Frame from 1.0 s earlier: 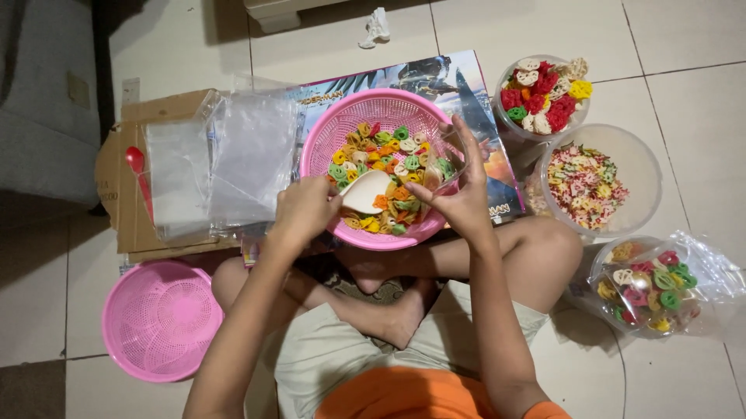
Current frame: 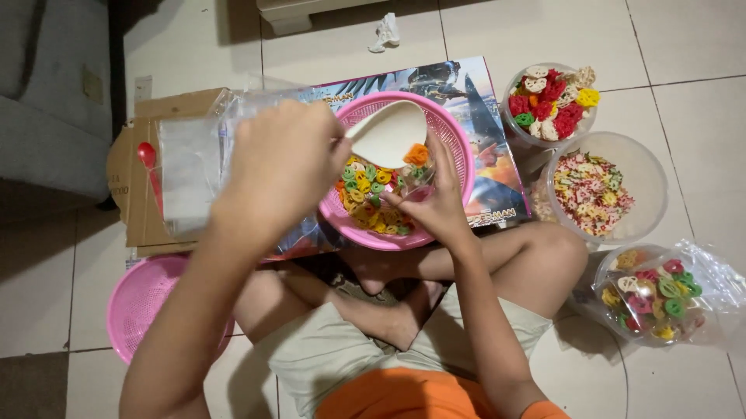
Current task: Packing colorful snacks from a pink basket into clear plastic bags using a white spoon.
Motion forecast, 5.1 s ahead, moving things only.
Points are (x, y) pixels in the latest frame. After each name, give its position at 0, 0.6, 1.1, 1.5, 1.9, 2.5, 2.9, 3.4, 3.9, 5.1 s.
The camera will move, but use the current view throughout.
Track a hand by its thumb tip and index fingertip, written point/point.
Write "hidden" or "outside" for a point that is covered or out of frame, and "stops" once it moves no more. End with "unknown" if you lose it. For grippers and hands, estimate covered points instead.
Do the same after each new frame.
white plastic spoon: (375, 134) (367, 182) stops
small clear plastic bag of colorful snacks: (408, 182) (430, 196) (400, 203) (392, 224) (392, 232) (388, 239) (392, 248) (393, 248) (395, 251) (402, 252)
left hand: (340, 148)/(336, 147) (351, 193)/(346, 195) (411, 232)/(395, 192) (397, 226)/(384, 200) (403, 241)/(391, 217) (402, 239)/(387, 216) (395, 226)/(391, 220) (405, 231)/(396, 213) (398, 228)/(397, 223) (406, 235)/(406, 232)
right hand: (382, 196)/(428, 122) (474, 200)/(466, 112) (416, 214)/(428, 130) (393, 270)/(408, 206) (388, 282)/(392, 236) (388, 265)/(403, 239) (388, 276)/(394, 237) (390, 270)/(397, 234) (404, 253)/(403, 241) (425, 232)/(425, 223)

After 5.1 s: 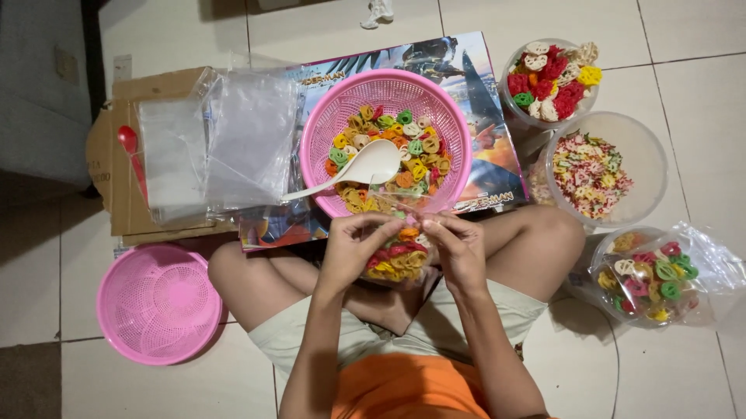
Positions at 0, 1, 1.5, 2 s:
small clear plastic bag of colorful snacks: (397, 244) (402, 276) (407, 266) (413, 268)
left hand: (401, 228)/(401, 224) (408, 236)/(409, 239) (407, 245)/(411, 239) (404, 241)/(412, 248)
right hand: (420, 224)/(421, 214) (415, 239)/(418, 226) (421, 245)/(426, 238) (414, 252)/(420, 249)

